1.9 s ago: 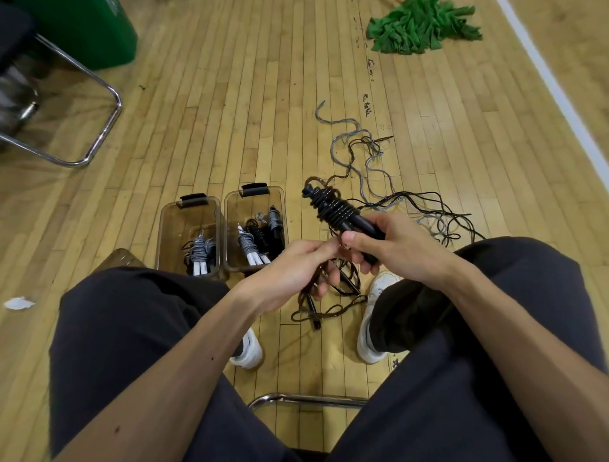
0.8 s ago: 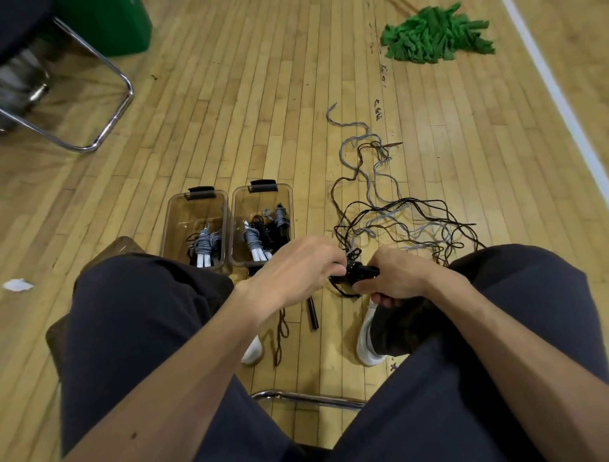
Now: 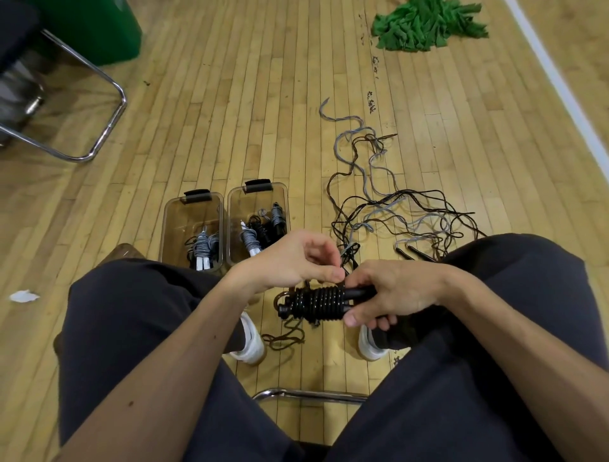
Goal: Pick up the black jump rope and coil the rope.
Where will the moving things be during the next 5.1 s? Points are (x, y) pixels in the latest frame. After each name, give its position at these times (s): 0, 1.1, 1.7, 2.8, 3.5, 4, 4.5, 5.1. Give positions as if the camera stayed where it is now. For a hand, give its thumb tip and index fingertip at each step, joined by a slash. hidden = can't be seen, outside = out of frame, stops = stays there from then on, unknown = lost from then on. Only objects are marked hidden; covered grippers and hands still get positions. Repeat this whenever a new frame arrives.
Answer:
black jump rope: (322, 303) (341, 223) (347, 262) (319, 295) (319, 227) (335, 230) (345, 248) (328, 307)
left hand: (346, 276)/(340, 267) (345, 254)/(345, 278) (338, 271)/(335, 270) (358, 259)/(358, 265) (324, 234)/(344, 237) (337, 254)/(339, 261) (343, 262)/(333, 255) (363, 294)/(352, 291)
right hand: (340, 318)/(351, 317) (351, 244)/(358, 244) (349, 277)/(358, 281) (344, 308)/(359, 313) (332, 251)/(333, 260) (338, 250)/(347, 257) (339, 269)/(354, 276) (347, 325)/(359, 322)

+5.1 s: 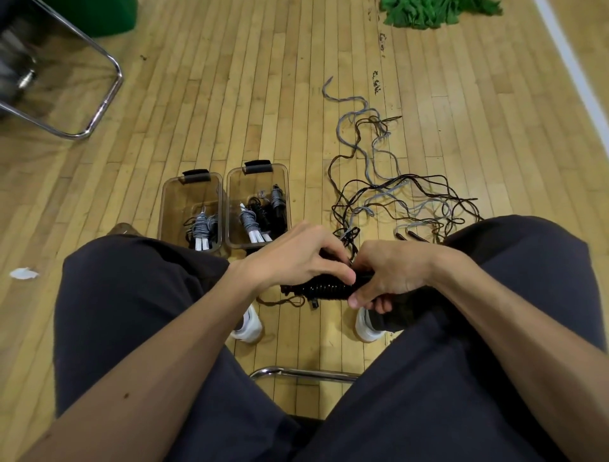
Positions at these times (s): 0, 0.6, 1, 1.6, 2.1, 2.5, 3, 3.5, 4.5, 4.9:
black jump rope: (325, 287) (322, 212) (326, 189) (337, 195) (349, 202) (340, 229) (323, 280) (312, 276) (341, 194) (367, 171)
left hand: (361, 274)/(351, 272) (329, 224)/(343, 229) (334, 197)/(347, 221) (343, 206)/(334, 237) (335, 239)/(332, 245) (333, 250)/(336, 246) (356, 272)/(346, 254) (352, 255)/(340, 255) (327, 202)/(346, 214) (335, 206)/(352, 217)
right hand: (345, 305)/(356, 302) (338, 255)/(332, 259) (338, 234)/(334, 241) (327, 247)/(330, 250) (347, 242)/(353, 239) (348, 268)/(352, 261) (352, 305)/(353, 299) (324, 311)/(324, 283) (325, 214)/(336, 238) (345, 195)/(361, 204)

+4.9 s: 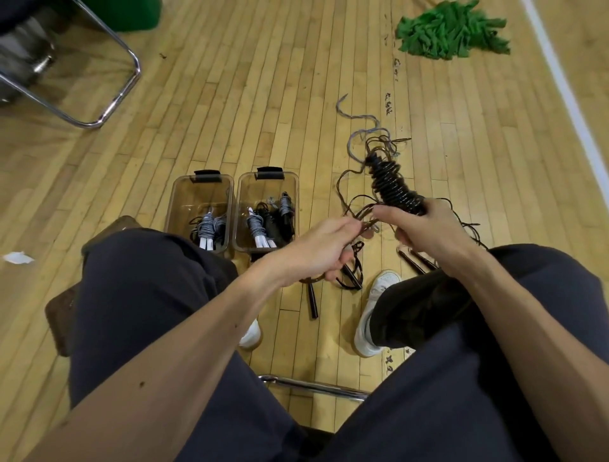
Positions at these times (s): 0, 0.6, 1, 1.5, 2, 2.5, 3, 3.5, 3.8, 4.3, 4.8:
black jump rope: (394, 189) (368, 253) (344, 291) (336, 292) (357, 225) (372, 203) (366, 207) (363, 230) (343, 277) (338, 265) (344, 211)
left hand: (360, 219)/(374, 232) (361, 262)/(354, 258) (376, 284)/(346, 269) (384, 264)/(361, 271) (346, 207)/(365, 220) (352, 220)/(370, 221) (346, 238)/(335, 252) (347, 242)/(339, 238) (360, 258)/(348, 256) (349, 244)/(350, 248) (324, 231)/(343, 218)
right hand: (371, 210)/(385, 220) (352, 277)/(383, 278) (351, 314)/(374, 306) (340, 320)/(345, 298) (355, 258)/(348, 257) (358, 229)/(368, 240) (353, 229)/(375, 240) (348, 253)/(371, 261) (342, 305)/(365, 299) (350, 303)/(368, 299) (333, 238)/(354, 249)

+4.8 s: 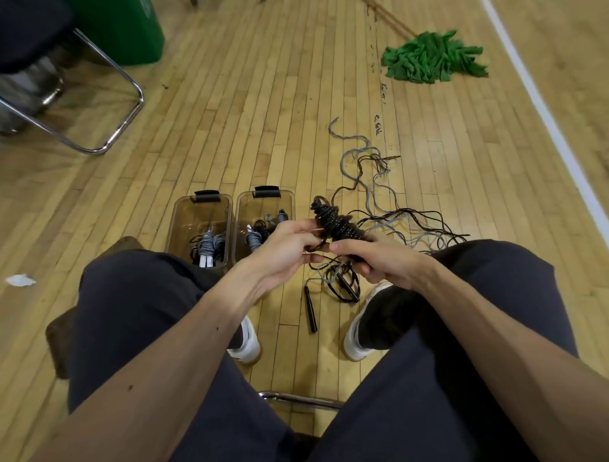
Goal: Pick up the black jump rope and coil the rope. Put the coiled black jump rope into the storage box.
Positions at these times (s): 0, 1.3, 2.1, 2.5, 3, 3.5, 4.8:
black jump rope: (337, 224) (270, 235) (272, 220) (273, 211) stops
black-handled jump rope with grey cord: (310, 309) (310, 309) (310, 309) (310, 309) (311, 315) (324, 281) outside
left hand: (317, 241)/(334, 229) (262, 220)/(253, 223) (276, 219)/(275, 219) (309, 291)/(306, 291) (311, 286)/(311, 283) (319, 268)/(324, 253) unknown
right hand: (325, 247)/(346, 256) (274, 233)/(267, 226) (295, 217)/(292, 218) (346, 290)/(346, 290) (337, 290)/(343, 285) (324, 261)/(329, 271) outside

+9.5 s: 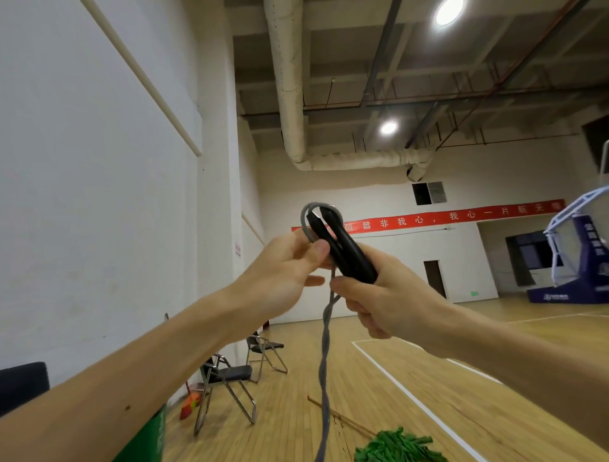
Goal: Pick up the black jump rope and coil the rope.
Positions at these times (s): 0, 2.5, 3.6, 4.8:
black-handled jump rope with grey cord: (339, 244) (323, 262) (352, 271) (331, 272)
left hand: (322, 242)/(343, 247) (338, 265)/(345, 275) (330, 291)/(334, 284) (319, 271)/(341, 283)
right hand: (324, 278)/(318, 261) (332, 307)/(327, 314) (352, 293)/(353, 288) (329, 305)/(326, 302)

